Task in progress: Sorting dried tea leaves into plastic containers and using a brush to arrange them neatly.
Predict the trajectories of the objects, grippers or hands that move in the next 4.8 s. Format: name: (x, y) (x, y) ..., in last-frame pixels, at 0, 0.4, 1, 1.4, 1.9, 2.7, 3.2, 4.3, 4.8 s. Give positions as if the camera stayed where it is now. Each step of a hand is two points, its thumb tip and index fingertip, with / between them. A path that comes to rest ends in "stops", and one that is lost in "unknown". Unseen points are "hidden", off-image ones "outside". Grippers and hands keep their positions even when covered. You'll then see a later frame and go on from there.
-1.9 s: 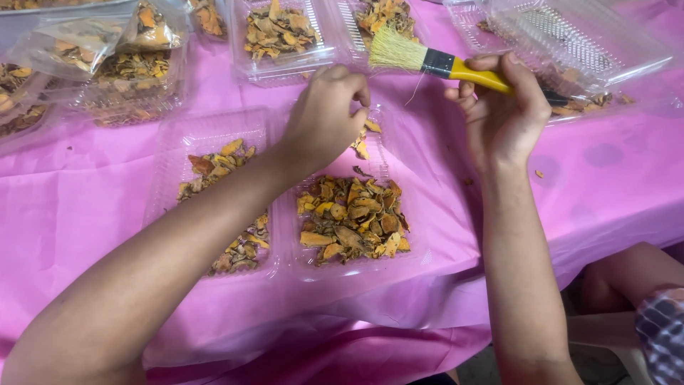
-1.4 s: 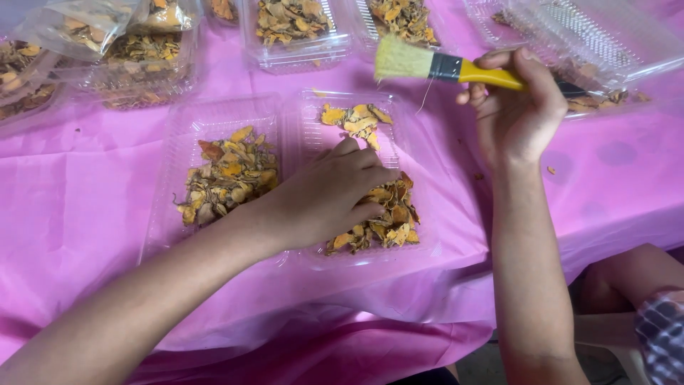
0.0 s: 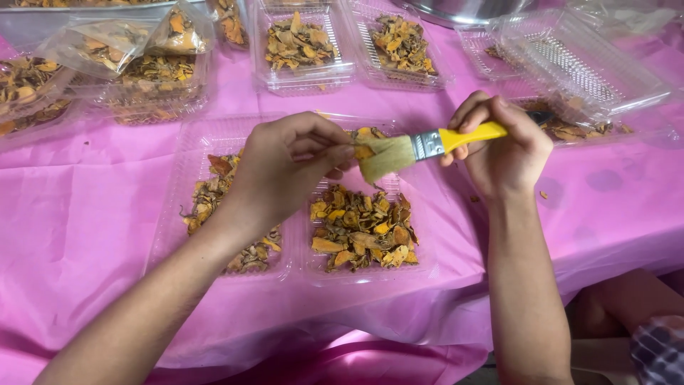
yellow-handled paintbrush: (442, 141) (465, 162) (472, 116) (473, 118) (468, 120) (441, 129) (447, 126) (474, 104) (468, 102)
dried orange slice: (362, 153) (340, 130) (342, 133) hidden hidden hidden hidden hidden hidden
left hand: (349, 154)/(352, 144) (339, 118)/(337, 108) (347, 116)/(337, 113) (370, 230)/(373, 206) (365, 229)/(366, 214) (352, 170)/(358, 149) (353, 159)/(355, 145) (338, 127)/(375, 124) (287, 246)/(286, 343)
right hand: (492, 112)/(456, 136) (521, 96)/(480, 134) (531, 89)/(491, 102) (531, 89)/(490, 105) (531, 88)/(484, 109) (505, 89)/(457, 117) (509, 92)/(465, 116) (541, 74)/(496, 97) (535, 72)/(485, 95)

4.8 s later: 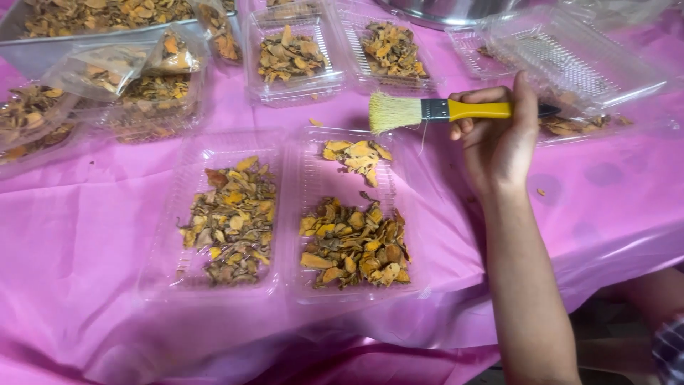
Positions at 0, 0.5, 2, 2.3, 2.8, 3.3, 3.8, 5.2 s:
yellow-handled paintbrush: (453, 109) (453, 120) (443, 132) (445, 129) (454, 128) (443, 147) (441, 158) (449, 123)
dried orange slice: hidden hidden hidden hidden hidden (355, 210) (354, 203) (337, 160)
left hand: (268, 265)/(268, 362) (349, 375)/(336, 358) outside (337, 288)/(321, 282) (362, 223)/(354, 238) (350, 216)/(359, 214) (346, 210)/(350, 204) (339, 179)/(340, 171)
right hand: (518, 76)/(469, 101) (524, 84)/(470, 113) (514, 85)/(458, 120) (518, 81)/(460, 117) (528, 85)/(472, 116) (523, 91)/(461, 132) (520, 95)/(460, 143) (536, 92)/(474, 118)

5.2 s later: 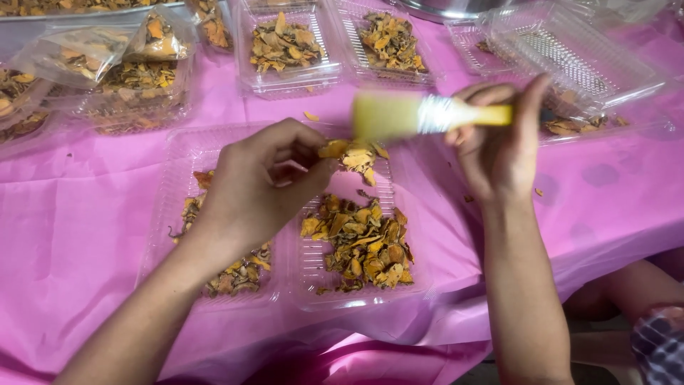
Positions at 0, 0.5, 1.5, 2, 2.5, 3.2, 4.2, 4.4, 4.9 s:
yellow-handled paintbrush: (449, 114) (463, 107) (451, 143) (442, 121) (432, 129) (470, 99) (465, 112) (460, 113) (461, 116)
dried orange slice: hidden hidden (351, 166) (347, 151) (346, 141) hidden hidden hidden hidden
left hand: (333, 172)/(334, 163) (305, 141)/(299, 157) (343, 184)/(352, 169) (345, 159)/(348, 134) (335, 153)/(334, 138) (333, 148)/(343, 163) (379, 242)/(382, 224) (378, 245)/(390, 224) (370, 241)/(374, 251)
right hand: (541, 83)/(475, 109) (558, 79)/(490, 101) (548, 86)/(476, 131) (517, 87)/(466, 113) (508, 90)/(450, 118) (553, 74)/(493, 93) (550, 76)/(489, 104) (547, 76)/(483, 106) (548, 77)/(482, 109)

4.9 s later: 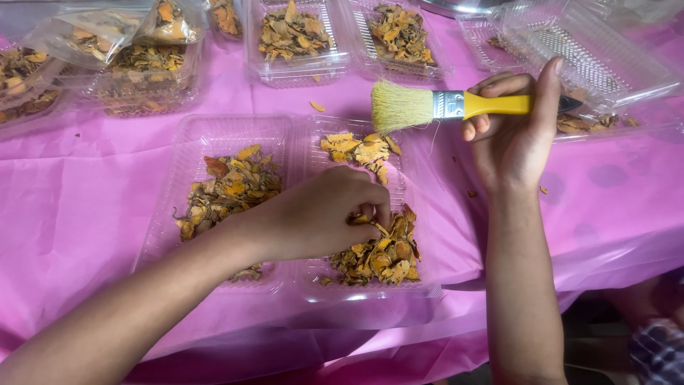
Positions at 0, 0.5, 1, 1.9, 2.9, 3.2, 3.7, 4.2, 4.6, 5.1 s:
yellow-handled paintbrush: (468, 105) (466, 106) (469, 105) (465, 105) (432, 126) (426, 149) (445, 151) (490, 112) (504, 97) (510, 84)
dried orange slice: hidden hidden hidden (405, 223) (323, 131) (322, 140) (343, 138) (342, 116) (341, 124) hidden
left hand: (372, 228)/(376, 238) (381, 235)/(374, 242) (396, 245)/(402, 231) (396, 233)/(396, 236) (335, 145)/(337, 134) (326, 157)/(332, 138) (348, 157)/(352, 136) (338, 129)/(353, 124) (325, 118)/(344, 119) (329, 138)/(345, 144)
right hand: (558, 67)/(490, 99) (554, 67)/(490, 99) (560, 67)/(493, 97) (556, 65)/(489, 97) (513, 89)/(457, 124) (512, 91)/(452, 139) (545, 80)/(461, 144) (602, 74)/(513, 107) (615, 81)/(530, 100) (634, 110)/(532, 91)

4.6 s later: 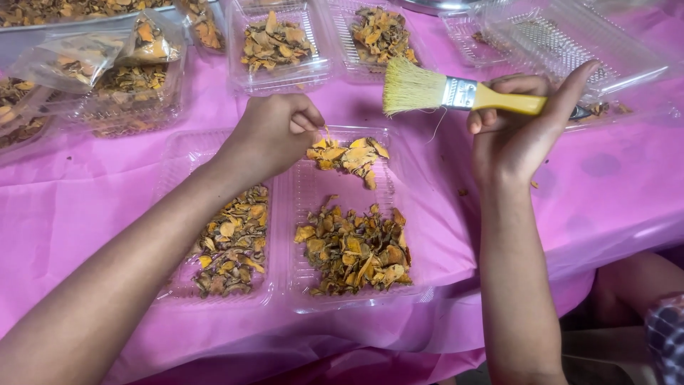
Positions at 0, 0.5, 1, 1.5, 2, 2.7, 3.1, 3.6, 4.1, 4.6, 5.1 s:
yellow-handled paintbrush: (480, 96) (483, 84) (457, 107) (456, 109) (457, 109) (454, 111) (455, 114) (455, 113) (455, 115) (448, 125) (453, 106)
dried orange slice: hidden hidden hidden hidden hidden hidden hidden hidden hidden (353, 147) (343, 123)
left hand: (306, 127)/(326, 126) (310, 147)/(327, 152) (377, 286)/(394, 254) (395, 243)/(421, 229) (461, 265)/(509, 293) outside outside/(471, 363) (380, 285)/(392, 267) (386, 254)/(389, 246) (347, 147)/(355, 137) (339, 129)/(340, 125)
right hand: (588, 74)/(506, 97) (606, 104)/(507, 89) (573, 87)/(472, 98) (574, 88)/(471, 102) (570, 85)/(468, 103) (566, 88)/(464, 102) (564, 90)/(464, 108) (560, 83)/(469, 104) (560, 85)/(464, 111) (555, 71)/(464, 117) (563, 73)/(471, 100)

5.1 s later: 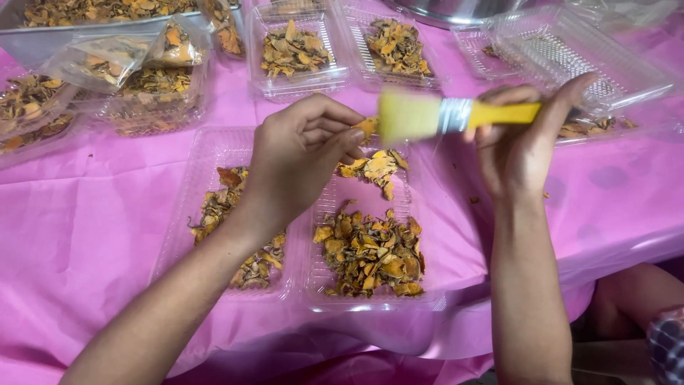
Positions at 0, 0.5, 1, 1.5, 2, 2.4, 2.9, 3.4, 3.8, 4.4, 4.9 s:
yellow-handled paintbrush: (472, 114) (475, 104) (466, 97) (465, 98) (461, 102) (464, 103) (469, 103) (447, 116) (443, 135) (445, 127) (455, 152)
dried orange slice: (367, 128) (356, 146) hidden hidden hidden hidden hidden hidden hidden hidden hidden
dried orange slice: hidden hidden hidden hidden hidden hidden hidden (355, 135) (360, 141) (364, 151) (374, 153)
left hand: (363, 133)/(363, 130) (354, 146)/(351, 134) (336, 151)/(328, 180) (364, 282)/(336, 231) (357, 248)/(358, 231) (362, 229)/(395, 228) (381, 193)/(354, 208) (354, 143)/(357, 147) (358, 150)/(359, 145) (356, 163)/(358, 153) (364, 163)/(366, 155)
right hand: (580, 86)/(490, 110) (579, 78)/(491, 95) (571, 74)/(488, 91) (563, 74)/(485, 93) (564, 77)/(480, 98) (571, 76)/(484, 97) (573, 74)/(490, 102) (548, 75)/(464, 107) (549, 94)/(456, 124) (544, 91)/(458, 117) (554, 91)/(465, 136)

